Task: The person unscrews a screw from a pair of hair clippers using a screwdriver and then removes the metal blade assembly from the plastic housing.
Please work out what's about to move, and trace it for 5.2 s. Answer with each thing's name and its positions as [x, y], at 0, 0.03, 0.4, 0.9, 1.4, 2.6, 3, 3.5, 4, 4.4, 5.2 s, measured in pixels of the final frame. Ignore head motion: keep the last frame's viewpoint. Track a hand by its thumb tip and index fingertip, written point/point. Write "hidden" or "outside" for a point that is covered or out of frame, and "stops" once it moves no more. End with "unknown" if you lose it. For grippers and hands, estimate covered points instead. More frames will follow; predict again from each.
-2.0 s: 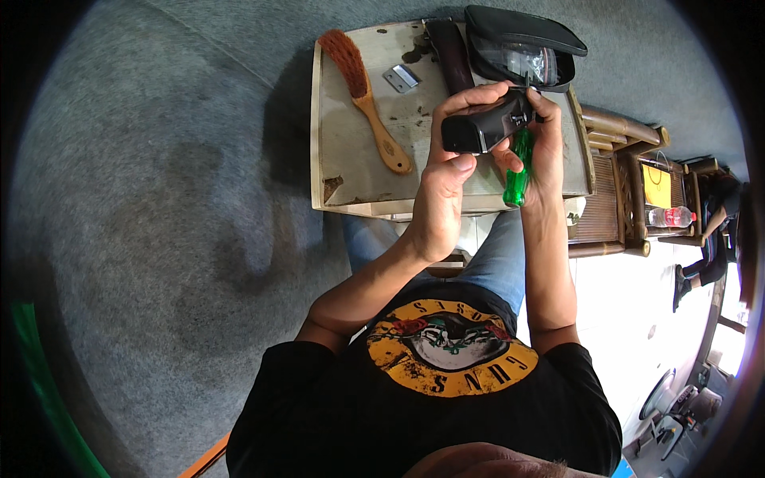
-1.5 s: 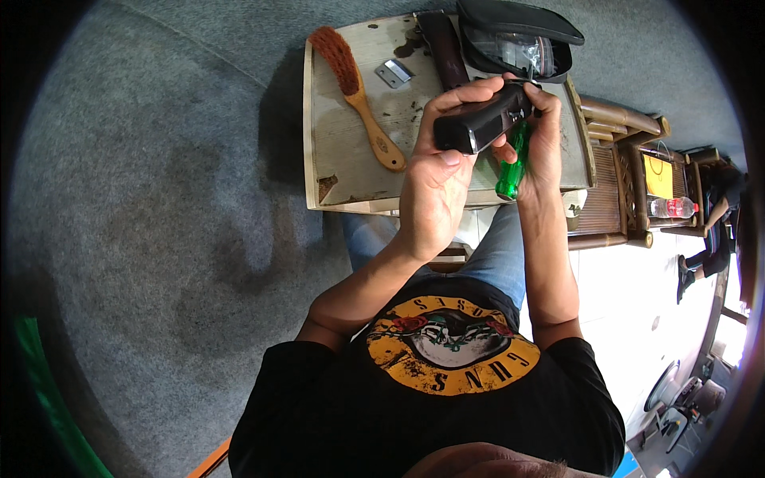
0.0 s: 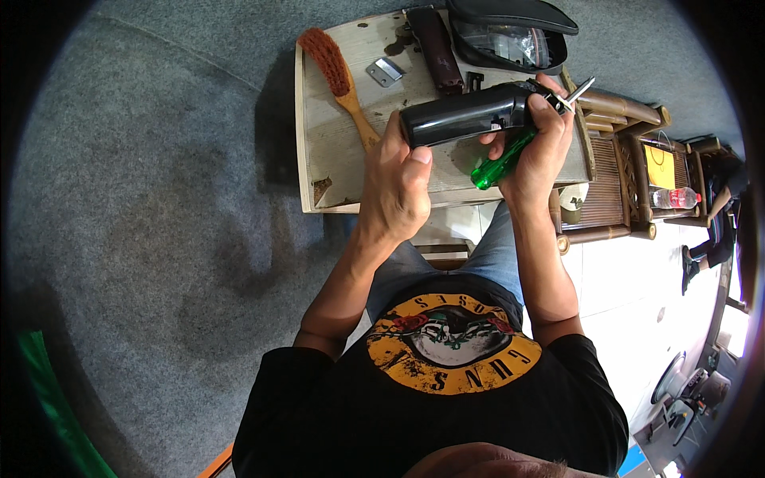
black and silver hair clipper: [476, 112] [476, 112] [475, 113] [479, 114] [472, 110] [477, 111] [477, 111] [478, 112] [467, 106] [446, 88] [446, 90]
left hand: [423, 142]/[426, 143] [422, 142]/[425, 144] [411, 144]/[428, 145] [417, 148]/[432, 140] [423, 139]/[429, 123] [440, 135]/[439, 119] [449, 134]/[436, 119] [453, 132]/[429, 110] [442, 126]/[438, 110] [410, 111]/[430, 101] [410, 112]/[429, 100]
right hand: [533, 98]/[537, 77] [532, 98]/[538, 77] [532, 99]/[541, 81] [533, 102]/[547, 83] [520, 97]/[537, 80] [525, 98]/[542, 81] [526, 99]/[544, 84] [526, 101]/[548, 86] [536, 86]/[544, 70] [497, 99]/[540, 51] [484, 111]/[527, 61]

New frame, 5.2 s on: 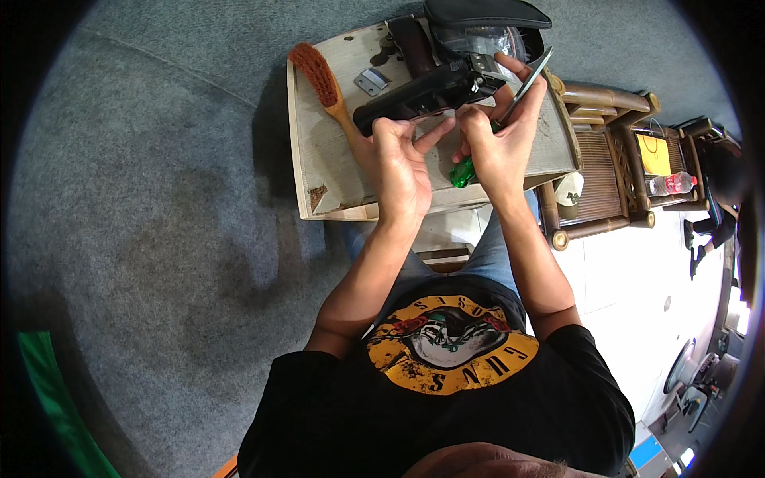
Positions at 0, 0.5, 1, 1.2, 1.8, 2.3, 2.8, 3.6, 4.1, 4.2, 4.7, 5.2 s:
black and silver hair clipper: [428, 94] [428, 97] [429, 97] [421, 98] [400, 103] [357, 85] [371, 96] [440, 117] [370, 77] [355, 76] [369, 95] [388, 100]
green-handled screwdriver: [501, 122] [501, 125] [497, 125] [491, 124] [483, 120] [486, 112] [482, 118] [479, 120] [473, 122] [464, 128] [465, 129] [474, 127]
left hand: [396, 118]/[413, 106] [396, 120]/[410, 112] [404, 118]/[411, 104] [404, 119]/[406, 108] [424, 118]/[415, 105] [372, 64]/[392, 65] [339, 80]/[384, 76] [413, 124]/[441, 148] [360, 90]/[377, 89] [345, 82]/[368, 72] [369, 99]/[380, 88] [316, 102]/[358, 95]
right hand: [465, 111]/[503, 59] [475, 113]/[500, 62] [472, 111]/[499, 63] [464, 112]/[490, 62] [463, 111]/[486, 69] [451, 80]/[468, 61] [456, 92]/[445, 84] [441, 93]/[443, 116] [434, 98]/[424, 97] [415, 121]/[416, 92] [425, 115]/[418, 93] [425, 114]/[429, 95]

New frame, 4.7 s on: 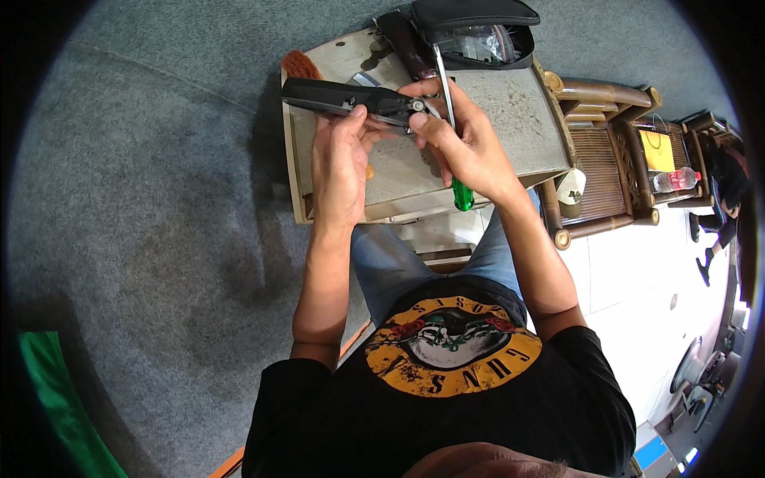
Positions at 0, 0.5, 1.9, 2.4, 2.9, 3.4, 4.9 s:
black and silver hair clipper: [356, 102] [374, 106] [383, 114] [385, 115] [385, 116] [385, 116] [395, 106]
green-handled screwdriver: [453, 131] [461, 129] [475, 127] [475, 127] [472, 126] [471, 128] hidden
left hand: [356, 106]/[367, 94] [303, 111]/[346, 102] [292, 130]/[352, 127] [295, 133]/[347, 128] [299, 136]/[344, 127] [326, 133]/[353, 129] [368, 111]/[349, 90]
right hand: [411, 119]/[406, 97] [409, 118]/[416, 99] [426, 103]/[426, 93] [425, 104]/[425, 93] [419, 106]/[421, 98] [417, 109]/[425, 99] unknown

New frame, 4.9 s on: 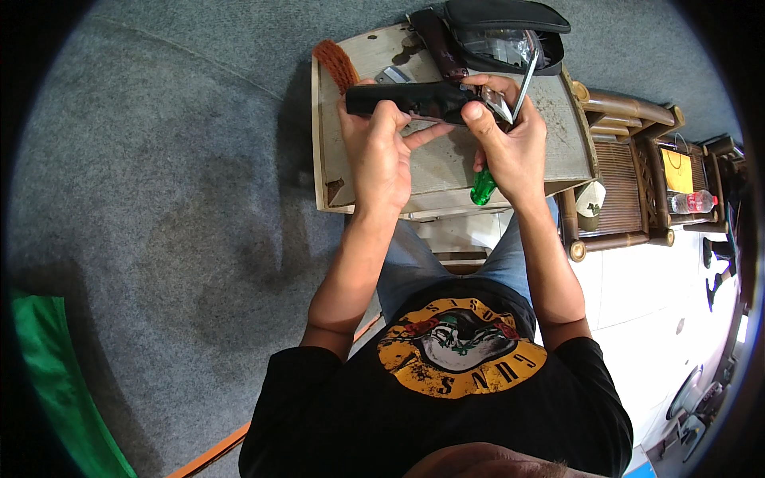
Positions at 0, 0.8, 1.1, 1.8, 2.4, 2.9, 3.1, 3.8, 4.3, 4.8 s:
black and silver hair clipper: [424, 102] [424, 101] [424, 100] [415, 92] [419, 93] [419, 95] [420, 95] [436, 111] [426, 120] [428, 121]
green-handled screwdriver: hidden [508, 132] [506, 132] [495, 131] [498, 131] [500, 131] [500, 130] [499, 131] [489, 133] [488, 133]
left hand: [397, 104]/[380, 83] [400, 104]/[390, 88] [402, 107]/[396, 90] [389, 104]/[395, 87] [393, 104]/[397, 84] [398, 107]/[377, 90] [399, 108]/[372, 89] [438, 129]/[410, 118] [434, 147]/[404, 148] [436, 147]/[405, 147]

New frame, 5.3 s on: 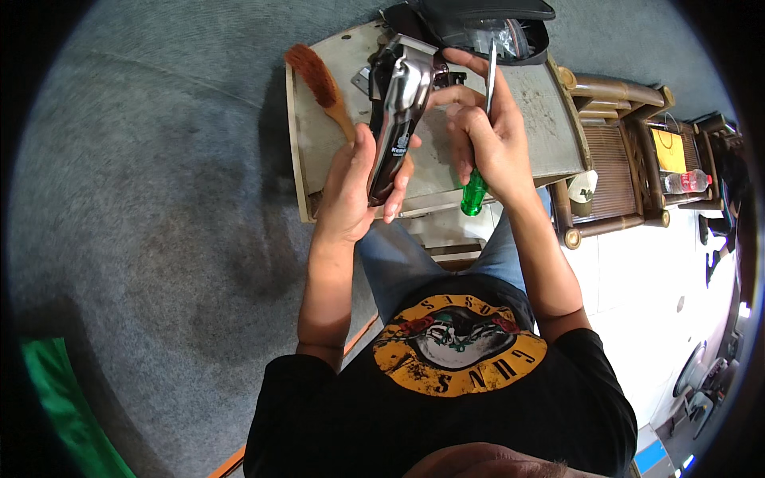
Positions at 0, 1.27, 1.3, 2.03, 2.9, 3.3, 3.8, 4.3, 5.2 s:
black and silver hair clipper: [397, 117] [371, 126] [371, 126] [402, 141] [405, 155] [405, 155] [407, 158] [412, 166] [344, 122]
green-handled screwdriver: [484, 130] [468, 135] [468, 134] [482, 131] stops
left hand: [353, 123]/[415, 147] [325, 123]/[413, 136] [325, 123]/[414, 137] [353, 122]/[426, 176] [373, 130]/[436, 151] unknown
right hand: [455, 112]/[449, 60] [431, 118]/[416, 97] [430, 118]/[416, 98] [443, 101]/[429, 76] [438, 110]/[435, 78] [437, 111]/[434, 79] [448, 116]/[434, 79] [469, 123]/[432, 78] [462, 83]/[437, 83]

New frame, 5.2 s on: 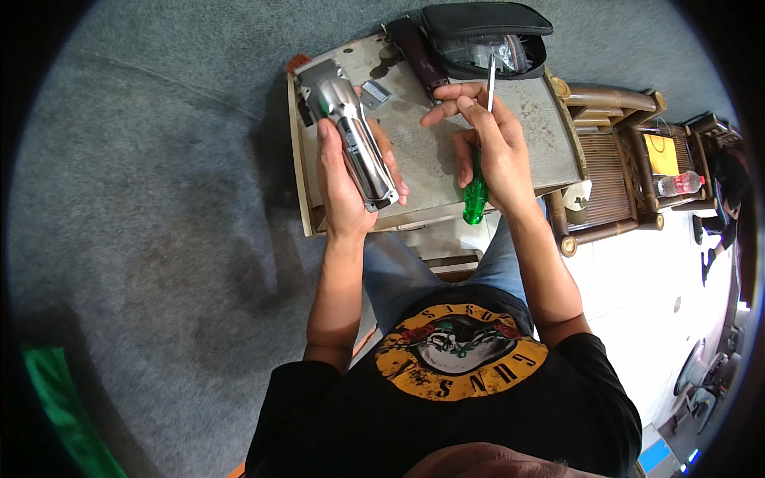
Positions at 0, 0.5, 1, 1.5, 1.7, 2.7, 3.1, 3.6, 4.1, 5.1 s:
black and silver hair clipper: [350, 135] [324, 145] [330, 144] [336, 143] [351, 144] [382, 132] [383, 136] [379, 135] [384, 134] [385, 138]
green-handled screwdriver: [484, 142] [476, 144] [440, 153] [443, 155] [457, 151] [474, 147] [470, 150] [460, 155] [520, 130] [498, 177]
left hand: [310, 126]/[365, 90] [282, 148]/[332, 106] [291, 141]/[347, 105] [302, 138]/[355, 105] [314, 138]/[374, 127] [353, 116]/[395, 127] [342, 116]/[405, 135] [355, 116]/[389, 121] [360, 115]/[395, 117] [364, 116]/[397, 118]
right hand: [465, 98]/[441, 97] [440, 119]/[429, 125] [398, 139]/[413, 130] [409, 136]/[418, 135] [418, 128]/[424, 132] [435, 120]/[431, 119] [432, 135]/[427, 128] [437, 122]/[427, 133] [540, 82]/[499, 82] [511, 169]/[476, 176]

